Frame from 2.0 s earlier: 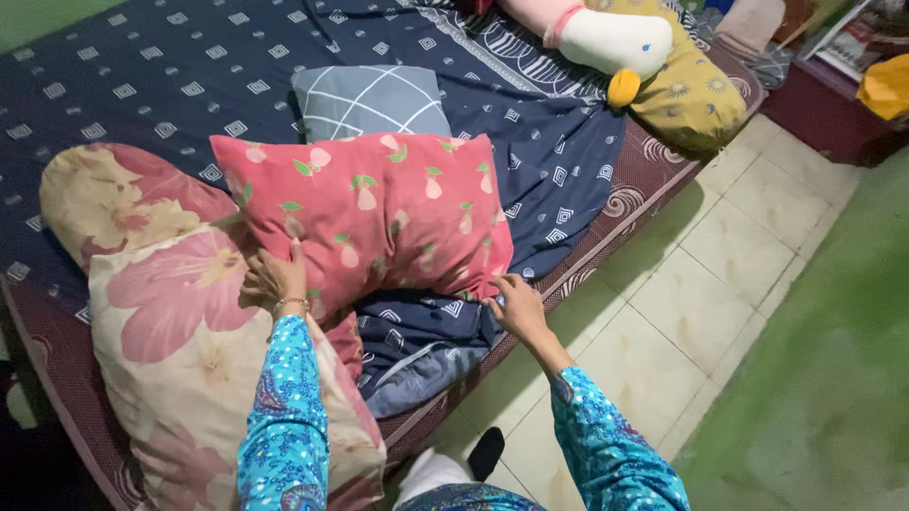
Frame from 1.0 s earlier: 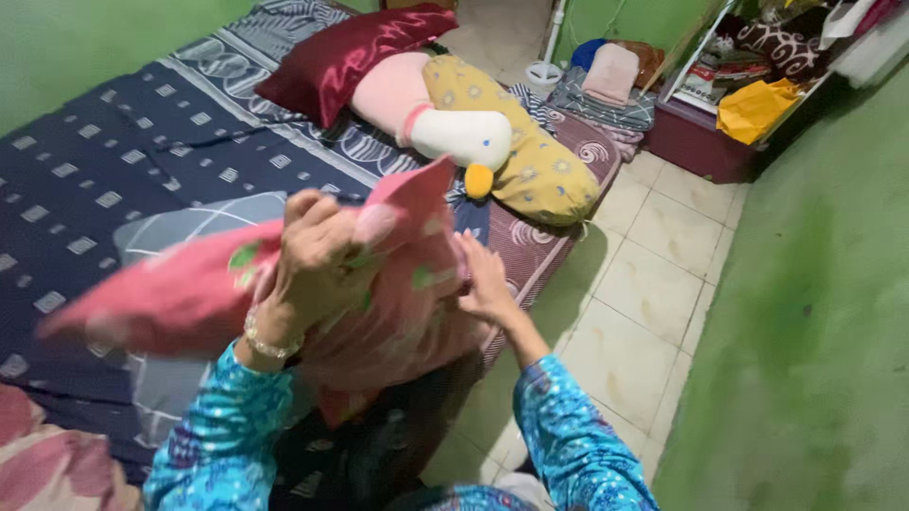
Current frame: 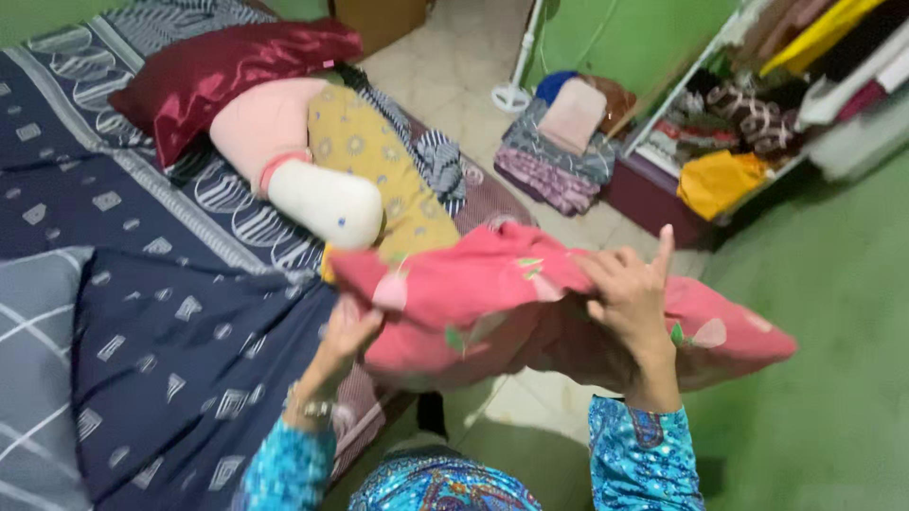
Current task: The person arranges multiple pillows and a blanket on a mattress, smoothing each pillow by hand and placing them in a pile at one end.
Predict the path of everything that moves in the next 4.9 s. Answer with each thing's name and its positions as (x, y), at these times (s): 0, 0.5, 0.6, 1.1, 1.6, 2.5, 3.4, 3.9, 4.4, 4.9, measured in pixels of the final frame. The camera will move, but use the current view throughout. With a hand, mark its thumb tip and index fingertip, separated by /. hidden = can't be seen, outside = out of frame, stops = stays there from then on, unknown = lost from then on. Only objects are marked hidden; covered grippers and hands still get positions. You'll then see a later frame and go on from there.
pink pear-print pillow: (533, 309) (501, 117) (459, 146) (447, 194) (457, 166) (397, 179) (376, 138) (411, 178) (421, 141) (393, 153)
left hand: (378, 312)/(384, 280) (442, 280)/(445, 273) (426, 288)/(433, 284) (412, 265)/(400, 271) (463, 199)/(463, 210) (443, 276)/(440, 284) (386, 210)/(390, 215) (478, 264)/(465, 275) (428, 165)/(400, 161) (408, 170)/(385, 164)
right hand: (594, 287)/(579, 250) (443, 137)/(439, 120) (444, 138)/(436, 123) (513, 223)/(503, 243) (483, 157)/(478, 163) (443, 148)/(432, 141) (426, 84)/(429, 91) (506, 160)/(506, 161) (437, 158)/(417, 140) (390, 163)/(371, 144)

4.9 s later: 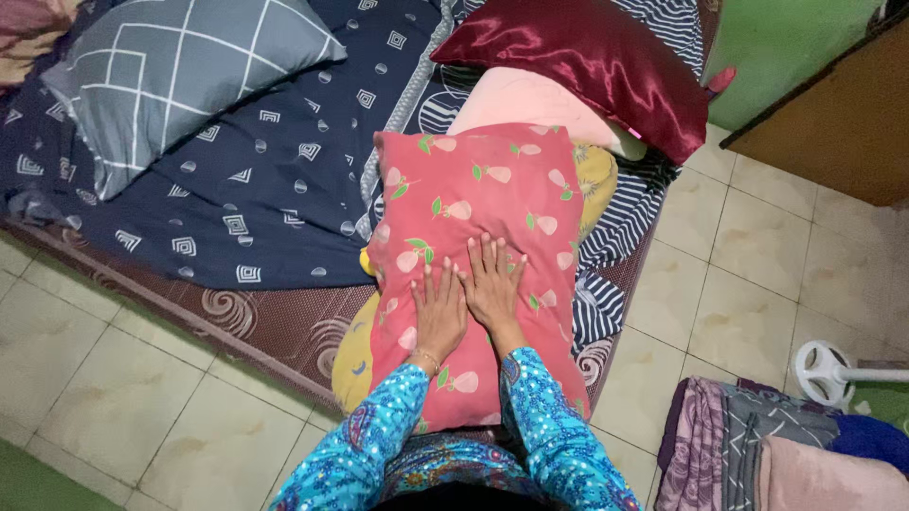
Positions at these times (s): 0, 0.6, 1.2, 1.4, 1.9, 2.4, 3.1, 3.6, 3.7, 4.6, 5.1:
pink pear-print pillow: (476, 270) (477, 248) (480, 260) (482, 267) (478, 283) (472, 284) (512, 337) outside outside outside outside
left hand: (462, 298)/(454, 266) (481, 284)/(473, 255) (483, 293)/(476, 262) (483, 297)/(476, 264) (443, 386)/(438, 350) (412, 324)/(394, 306) (428, 363)/(419, 372) (600, 456)/(590, 450) (635, 481)/(621, 474) outside outside
right hand: (461, 272)/(473, 239) (498, 214)/(519, 187) (493, 278)/(507, 246) (516, 282)/(532, 255) (558, 347)/(575, 333) (542, 315)/(570, 303) (628, 420)/(627, 417) outside outside outside outside

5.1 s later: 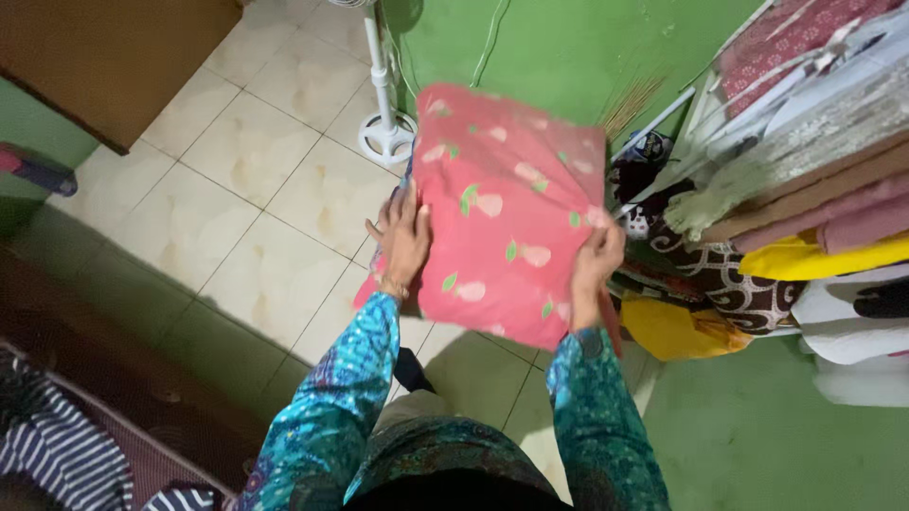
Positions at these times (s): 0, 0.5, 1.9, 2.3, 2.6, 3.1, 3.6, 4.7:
pink pear-print pillow: (504, 216) (472, 191) stops
left hand: (426, 215)/(414, 194) (432, 326)/(423, 308) outside outside outside outside outside outside
right hand: (598, 228)/(601, 217) (494, 275)/(501, 256) outside outside outside outside outside outside

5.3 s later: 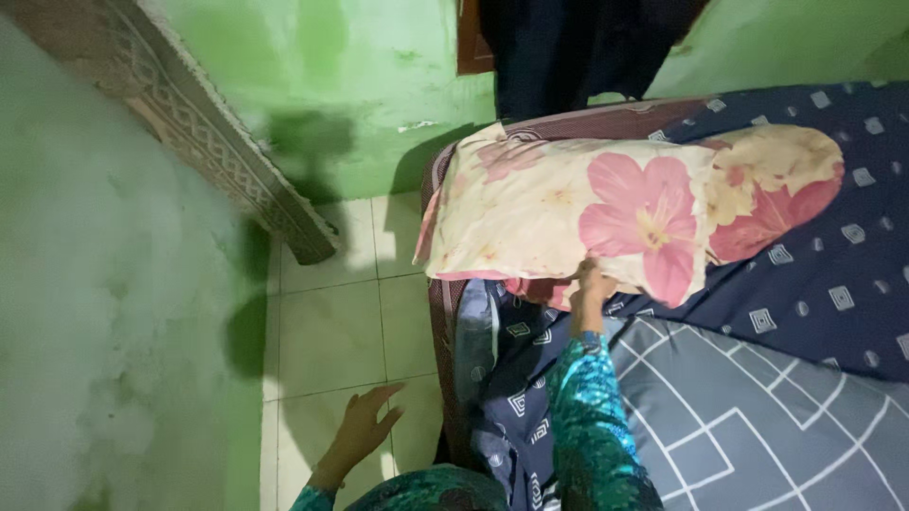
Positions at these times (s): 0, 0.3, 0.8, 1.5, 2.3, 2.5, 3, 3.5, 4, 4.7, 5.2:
cream pillow with pink flowers: (565, 216) (563, 271) (520, 473) outside outside outside outside outside outside outside outside
left hand: (401, 410)/(400, 386) (403, 428)/(405, 400) outside/(385, 489) outside outside outside outside outside outside outside outside
right hand: (591, 259)/(594, 262) (552, 338)/(550, 340) outside outside outside outside outside outside outside outside outside

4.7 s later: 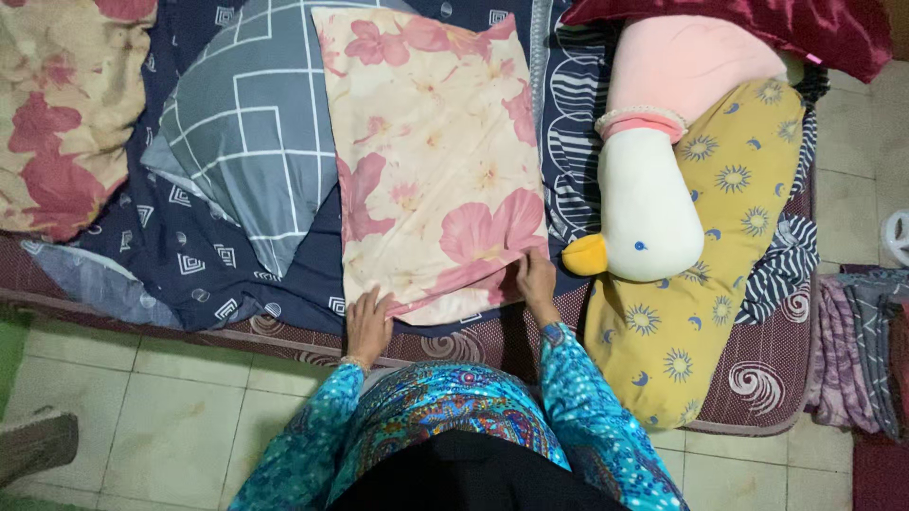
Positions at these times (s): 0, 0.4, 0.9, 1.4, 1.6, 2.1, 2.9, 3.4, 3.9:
cream pillow with pink flowers: (438, 163) (435, 181) (443, 181) (448, 148) (491, 81) (448, 233) (431, 217) (493, 249) (483, 259)
left hand: (389, 320)/(389, 294) (444, 303)/(423, 257) (343, 303)/(345, 284) (343, 231)/(347, 230) (294, 185)/(308, 169) (347, 391)/(349, 381) (355, 313)/(342, 308) (381, 344)/(380, 343) (365, 369)/(362, 367)
right hand: (520, 258)/(522, 254) (478, 269)/(486, 265) (547, 297)/(552, 286) (578, 167)/(568, 168) (675, 97)/(663, 88) (558, 384)/(556, 363) (468, 266)/(475, 271) (590, 348)/(595, 341) (561, 349)/(588, 331)

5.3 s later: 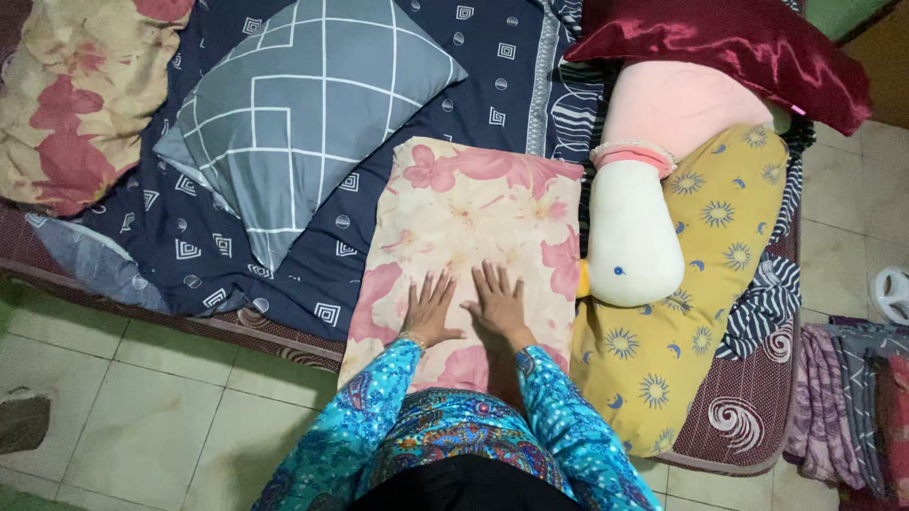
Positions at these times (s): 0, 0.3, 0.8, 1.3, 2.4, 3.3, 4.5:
cream pillow with pink flowers: (469, 270) (469, 270) (469, 270) (469, 270) (469, 270) (480, 255) (484, 309)
left hand: (462, 338)/(452, 276) (469, 298)/(451, 243) (488, 202)/(479, 170) (484, 182)/(470, 152) (429, 374)/(419, 336) (377, 322)/(383, 319) (227, 437)/(266, 402)
right hand: (468, 306)/(479, 267) (505, 254)/(525, 228) (495, 197)/(507, 176) (514, 174)/(533, 157) (491, 374)/(503, 342) (586, 351)/(581, 354) (684, 498)/(663, 462)

